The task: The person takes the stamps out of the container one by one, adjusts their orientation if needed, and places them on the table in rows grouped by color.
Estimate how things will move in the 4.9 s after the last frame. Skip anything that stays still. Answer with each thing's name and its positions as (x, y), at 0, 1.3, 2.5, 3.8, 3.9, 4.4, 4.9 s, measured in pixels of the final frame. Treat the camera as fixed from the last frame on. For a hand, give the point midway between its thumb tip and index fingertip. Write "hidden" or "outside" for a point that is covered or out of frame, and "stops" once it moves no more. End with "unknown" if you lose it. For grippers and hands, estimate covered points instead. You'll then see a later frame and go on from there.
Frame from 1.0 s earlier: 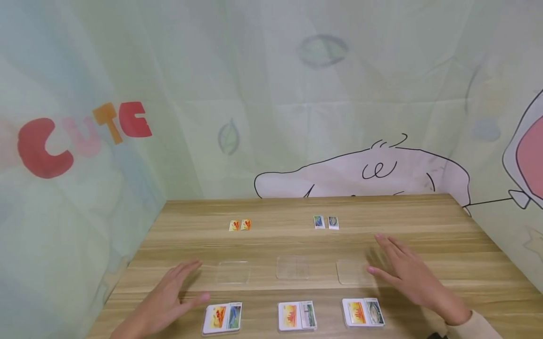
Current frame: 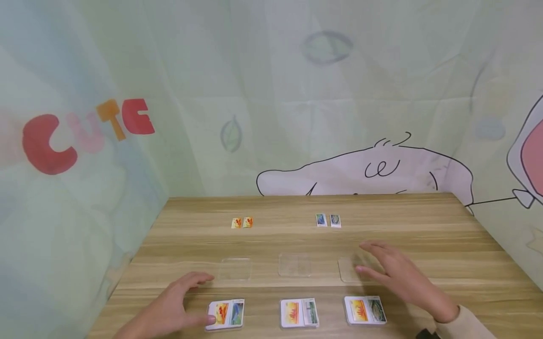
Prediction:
left hand: (207, 292) (211, 301) (212, 305) (213, 312) stops
right hand: (347, 253) (328, 254) (308, 255) (295, 259) (294, 259) (290, 260) (283, 262)

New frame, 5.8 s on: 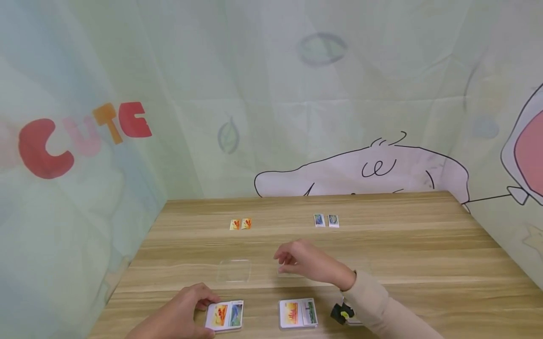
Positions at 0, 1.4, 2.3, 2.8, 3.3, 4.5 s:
right hand: (267, 263) (242, 279) (233, 289) (230, 290) (227, 292) (224, 301)

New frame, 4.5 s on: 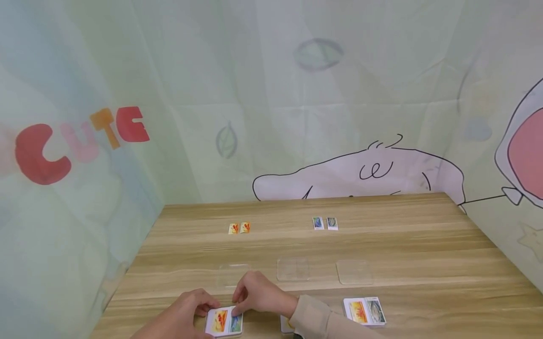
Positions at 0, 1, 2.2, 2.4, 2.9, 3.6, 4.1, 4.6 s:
blue-green landscape stamp: (236, 321) (236, 321) (238, 318) (239, 318) (240, 317) (241, 316) (241, 315) (241, 310)
right hand: (224, 306) (223, 310) (225, 309) (226, 308) (226, 307) (228, 302) (228, 301) (229, 295)

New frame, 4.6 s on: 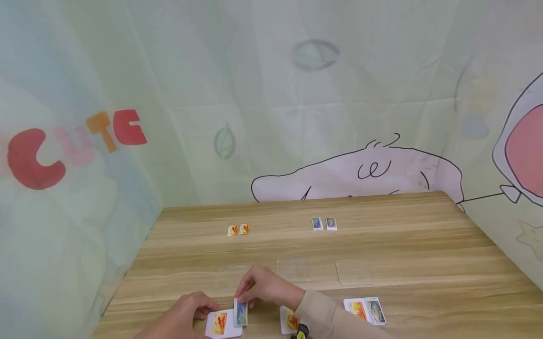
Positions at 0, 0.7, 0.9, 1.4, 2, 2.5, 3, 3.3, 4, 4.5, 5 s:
blue-green landscape stamp: (241, 313) (244, 304) (245, 301) (250, 294) (256, 288) (259, 286) (260, 284) (263, 280) (269, 272) (275, 267) (281, 265)
right hand: (228, 297) (231, 288) (233, 285) (238, 279) (244, 274) (248, 272) (250, 270) (252, 267) (257, 259) (263, 254) (270, 252)

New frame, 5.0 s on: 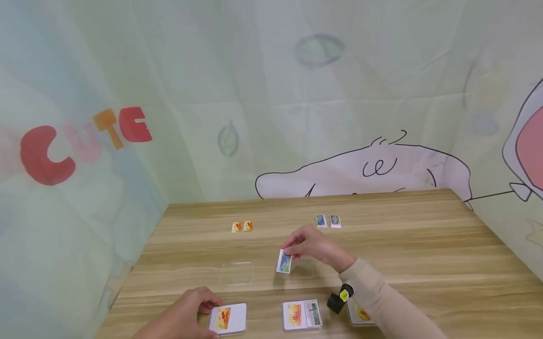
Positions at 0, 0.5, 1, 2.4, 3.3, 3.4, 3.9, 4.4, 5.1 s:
blue-green landscape stamp: (284, 262) (290, 259) (296, 256) (313, 249) (327, 247) (328, 246) (337, 244) (343, 241) (348, 236)
right hand: (273, 249) (279, 247) (285, 245) (303, 239) (315, 237) (316, 236) (325, 234) (331, 232) (335, 227)

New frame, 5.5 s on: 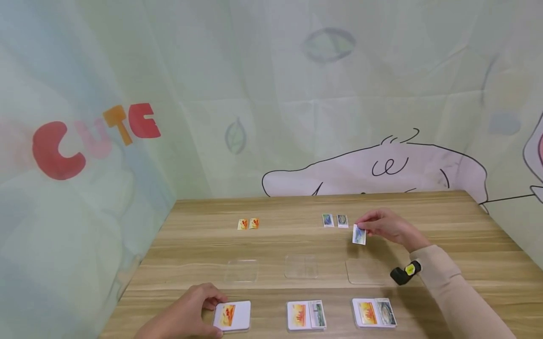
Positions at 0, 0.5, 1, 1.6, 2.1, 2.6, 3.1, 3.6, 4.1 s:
blue-green landscape stamp: (359, 234) (362, 231) (364, 228) (362, 226) (360, 224) stops
right hand: (345, 225) (347, 222) (350, 220) (347, 217) (346, 215) stops

